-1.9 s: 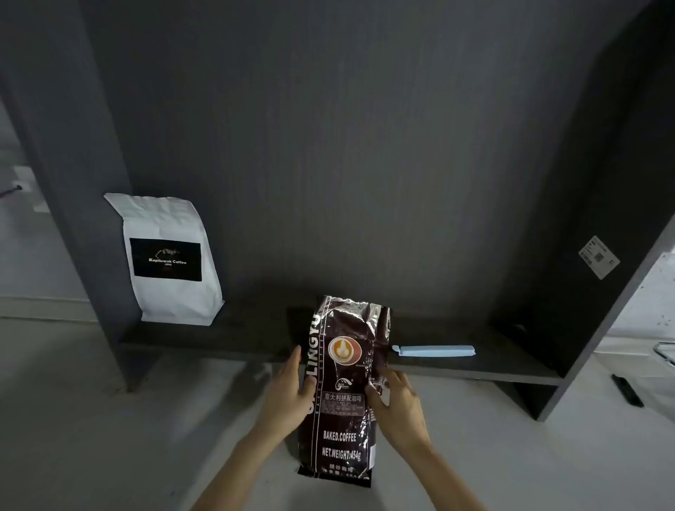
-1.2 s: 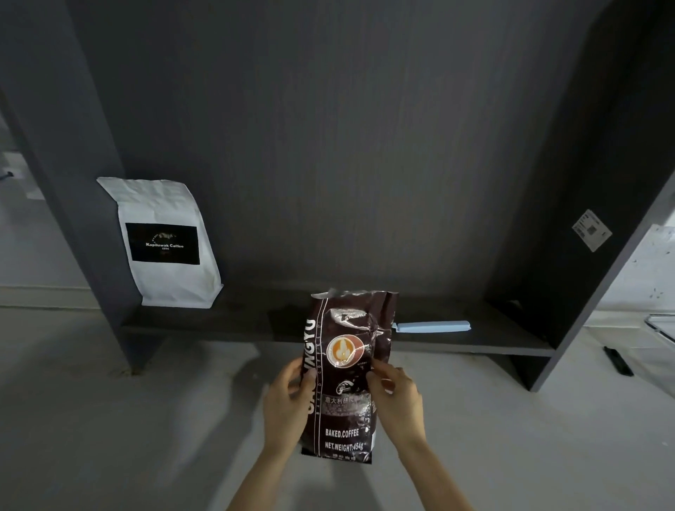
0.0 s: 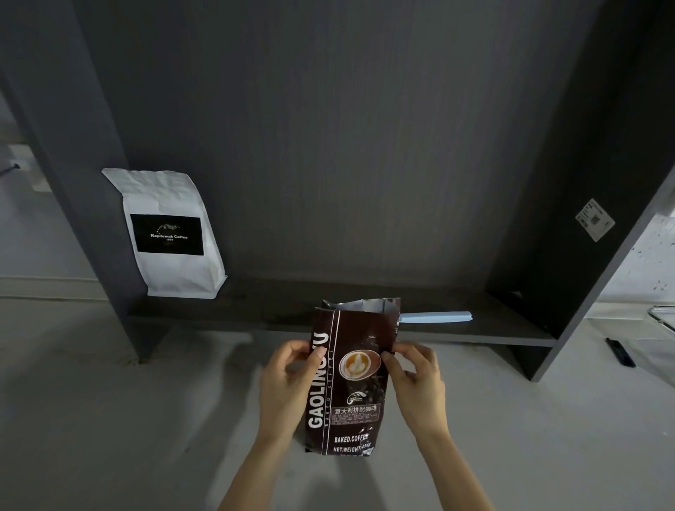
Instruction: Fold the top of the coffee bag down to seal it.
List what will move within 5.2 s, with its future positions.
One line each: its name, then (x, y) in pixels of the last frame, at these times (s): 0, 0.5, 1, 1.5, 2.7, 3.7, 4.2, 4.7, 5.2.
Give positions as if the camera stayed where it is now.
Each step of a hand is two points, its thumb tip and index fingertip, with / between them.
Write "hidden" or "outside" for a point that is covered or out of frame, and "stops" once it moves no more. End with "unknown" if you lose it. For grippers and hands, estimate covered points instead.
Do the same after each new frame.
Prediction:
dark brown coffee bag: (349, 395) (350, 398) (353, 407) (350, 410) (348, 410) (352, 406) (347, 396) (341, 380) (340, 379)
left hand: (322, 349)/(320, 349) (320, 352)/(312, 346) (320, 362)/(325, 352) (307, 367)/(323, 358) (322, 383)/(325, 367) (329, 370)/(331, 362) (317, 357)/(310, 342) (318, 341)/(310, 322) (318, 338)/(308, 315)
right hand: (385, 353)/(383, 346) (385, 358)/(385, 353) (396, 368)/(391, 357) (393, 364)/(384, 352) (381, 378)/(380, 365) (386, 371)/(385, 373) (383, 360)/(379, 353) (375, 339)/(373, 333) (372, 335)/(372, 331)

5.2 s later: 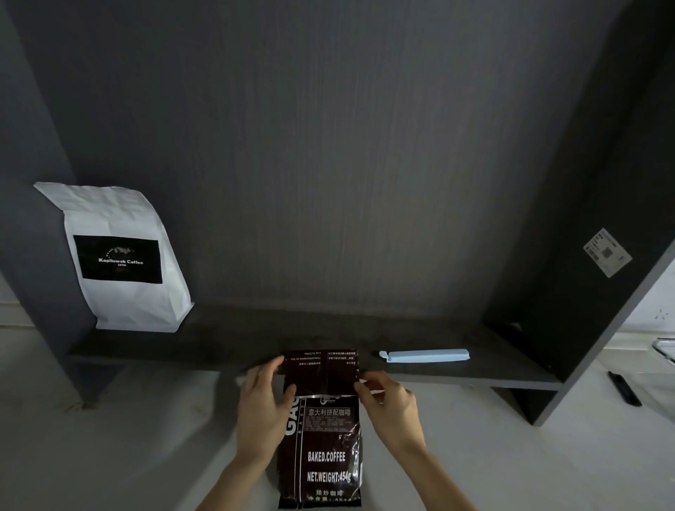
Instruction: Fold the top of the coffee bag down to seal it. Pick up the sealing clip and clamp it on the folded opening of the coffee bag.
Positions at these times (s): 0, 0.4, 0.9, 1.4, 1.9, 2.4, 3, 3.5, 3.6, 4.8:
dark brown coffee bag: (321, 427) (321, 423) (322, 423) (322, 423) (322, 423) (322, 423) (322, 423) (322, 423) (322, 423) (326, 445)
light blue sealing clip: (425, 356) (425, 356) (419, 358) (415, 347) (368, 368) (320, 407) (303, 414) (317, 404) (328, 386) (358, 372)
left hand: (294, 385)/(284, 355) (347, 346)/(348, 333) (382, 350)/(380, 333) (389, 330)/(388, 314) (329, 342)/(338, 337) (276, 375)/(289, 369) (244, 374)/(255, 365) (254, 362)/(267, 348) (247, 346)/(261, 332) (301, 399)/(303, 374)
right hand: (357, 381)/(357, 375) (406, 363)/(397, 351) (423, 371)/(413, 350) (431, 354)/(416, 340) (383, 378)/(372, 355) (338, 424)/(322, 397) (343, 452)/(343, 451) (371, 431)/(366, 425) (382, 419)/(377, 413) (397, 399)/(397, 397)

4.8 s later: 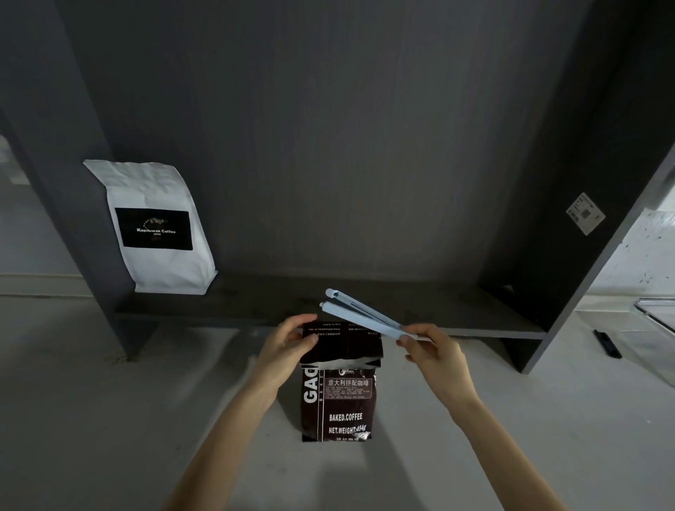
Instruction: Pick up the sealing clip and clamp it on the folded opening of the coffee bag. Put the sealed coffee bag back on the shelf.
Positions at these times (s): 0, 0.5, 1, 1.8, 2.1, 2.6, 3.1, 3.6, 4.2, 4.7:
dark brown coffee bag: (340, 384) (344, 395) (345, 396) (343, 397) (344, 398) (344, 399) (344, 401) (343, 397) (336, 381) (277, 280)
light blue sealing clip: (366, 317) (351, 342) (356, 345) (339, 356) (339, 355) (338, 355) (340, 357) (337, 352) (320, 326) (256, 223)
left hand: (319, 338)/(321, 318) (322, 359)/(311, 331) (320, 364)/(313, 350) (318, 365)/(312, 355) (319, 366)/(315, 349) (308, 356)/(305, 347) (309, 359)/(303, 357) (315, 372)/(310, 354) (308, 407)/(303, 385) (247, 307)/(238, 285)
right hand: (400, 336)/(399, 333) (385, 344)/(384, 330) (392, 352)/(393, 338) (376, 358)/(375, 346) (377, 357)/(375, 346) (379, 357)/(377, 347) (380, 358)/(379, 348) (378, 371)/(376, 351) (367, 390)/(363, 375) (306, 289)/(303, 272)

